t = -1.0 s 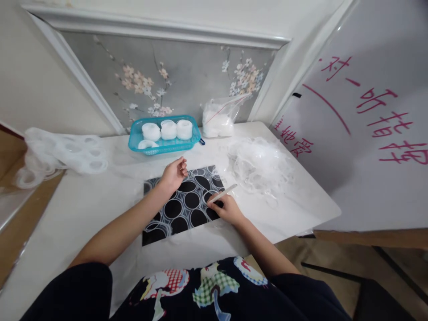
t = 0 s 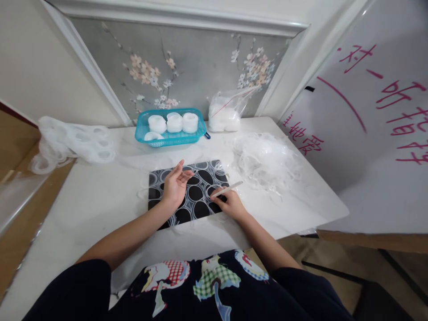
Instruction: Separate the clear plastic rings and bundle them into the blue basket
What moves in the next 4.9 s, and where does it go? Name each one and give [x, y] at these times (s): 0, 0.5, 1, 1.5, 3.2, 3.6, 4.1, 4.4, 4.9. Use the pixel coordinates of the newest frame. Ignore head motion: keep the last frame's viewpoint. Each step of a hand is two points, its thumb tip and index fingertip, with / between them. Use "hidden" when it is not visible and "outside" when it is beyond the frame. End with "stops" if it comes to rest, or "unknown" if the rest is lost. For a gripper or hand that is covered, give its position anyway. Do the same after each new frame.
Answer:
white tweezers: [227, 189] [239, 189] [218, 181] [207, 188] [212, 186] stops
small bunch of clear plastic rings: [187, 175] [174, 183] [186, 205] [187, 206] [150, 138] stops
left hand: [183, 164]/[184, 161] [156, 162]/[163, 159] [179, 193]/[186, 197] [188, 196]/[189, 182] [154, 138]/[151, 134] [153, 139]/[151, 136] [152, 137]/[150, 132] [149, 135]/[145, 133] [147, 133]/[148, 133]
right hand: [212, 197]/[210, 201] [220, 188]/[218, 190] [203, 186]/[202, 186] [195, 197]/[196, 196] [196, 192]/[195, 194] stops

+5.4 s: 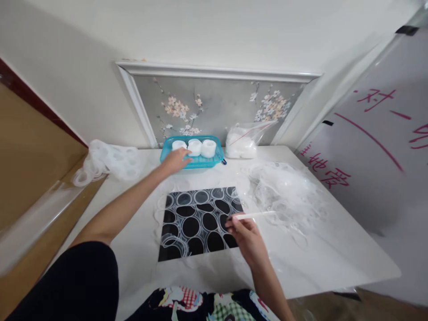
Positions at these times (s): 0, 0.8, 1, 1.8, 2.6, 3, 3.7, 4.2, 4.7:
white tweezers: [253, 216] [213, 212] [201, 211] outside [229, 176] [181, 202] [188, 203] [194, 210] [194, 218]
clear plastic sheet of die-cut rings: [202, 222] [204, 224] [189, 185] [199, 231] [199, 214] [206, 213] stops
left hand: [193, 162]/[194, 157] [254, 189]/[247, 189] [222, 125]/[217, 128] [79, 164]/[79, 174] [170, 208]/[171, 204] [172, 231]/[180, 226] [173, 233]/[182, 228] [172, 242]/[179, 239] [172, 248]/[179, 241]

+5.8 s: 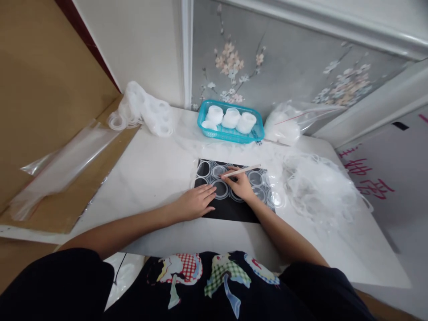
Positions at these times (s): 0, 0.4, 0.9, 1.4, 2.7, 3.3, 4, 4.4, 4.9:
white tweezers: [241, 171] [239, 172] [280, 146] [245, 189] [266, 172] [265, 177] [248, 180] [261, 190] [256, 194]
left hand: [214, 208]/[216, 196] [220, 202]/[220, 185] [219, 210]/[219, 186] [215, 218]/[219, 204] [218, 210]/[218, 202] [238, 200]/[239, 188] [237, 201]/[238, 189] unknown
right hand: [221, 176]/[219, 179] [222, 176]/[219, 177] [251, 151]/[243, 152] [223, 192]/[223, 194] [251, 169]/[247, 170] [251, 172]/[246, 173] [244, 172]/[238, 171] [247, 185]/[242, 186] [241, 194]/[238, 193]

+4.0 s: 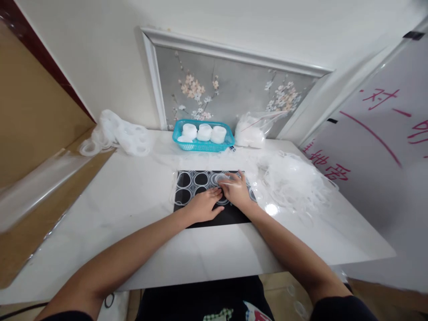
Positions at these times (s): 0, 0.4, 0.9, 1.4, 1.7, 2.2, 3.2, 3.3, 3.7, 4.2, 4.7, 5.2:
white tweezers: [231, 185] [243, 191] [240, 196] [254, 167] [327, 154] [262, 169] [246, 189] [267, 164] [276, 179] [272, 180] [262, 188] [292, 163]
right hand: [225, 177]/[220, 177] [229, 189]/[226, 191] [225, 199]/[223, 199] [249, 170]/[245, 169] [308, 160]/[307, 161] [252, 170]/[250, 176] [243, 179]/[237, 180] [262, 164]/[255, 163] [257, 179]/[253, 183] [256, 180]/[252, 182] [254, 183]/[248, 184] [281, 167]/[277, 170]

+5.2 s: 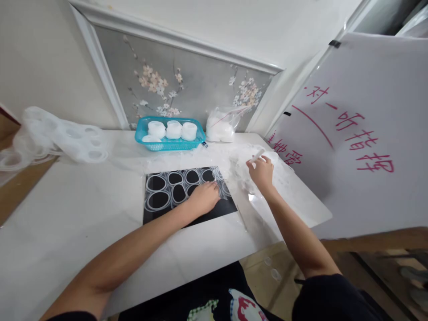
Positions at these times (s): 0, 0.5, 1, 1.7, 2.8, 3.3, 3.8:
white tweezers: [256, 157] [226, 192] [227, 192] [227, 193] [241, 187] [281, 154] [212, 172]
left hand: [218, 198]/[218, 192] [216, 214]/[218, 203] [216, 214]/[218, 204] [216, 214]/[219, 204] [232, 212]/[230, 199] [229, 219]/[231, 203] [165, 216]/[156, 213]
right hand: [248, 162]/[245, 165] [217, 194]/[215, 198] [217, 194]/[215, 198] [217, 197]/[212, 199] [232, 188]/[229, 191] [264, 155]/[260, 154] [199, 176]/[197, 180]

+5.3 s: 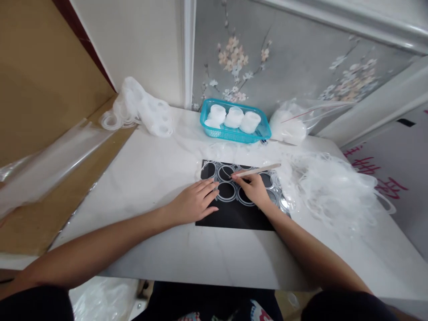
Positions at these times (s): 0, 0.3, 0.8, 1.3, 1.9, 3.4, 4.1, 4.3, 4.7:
white tweezers: [256, 170] [253, 173] [235, 187] [269, 175] [266, 179] [279, 179] [337, 157] [322, 175] [295, 179]
left hand: [217, 208]/[218, 192] [220, 211]/[220, 188] [225, 214]/[224, 189] [243, 210]/[240, 189] [244, 207]/[241, 189] [261, 207]/[259, 190] unknown
right hand: [232, 176]/[230, 179] [230, 177]/[228, 180] [238, 168]/[232, 168] [249, 177]/[245, 182] [248, 180]/[244, 181] [268, 179]/[262, 183] [312, 164]/[303, 162] [304, 170]/[294, 171] [284, 179]/[277, 182]

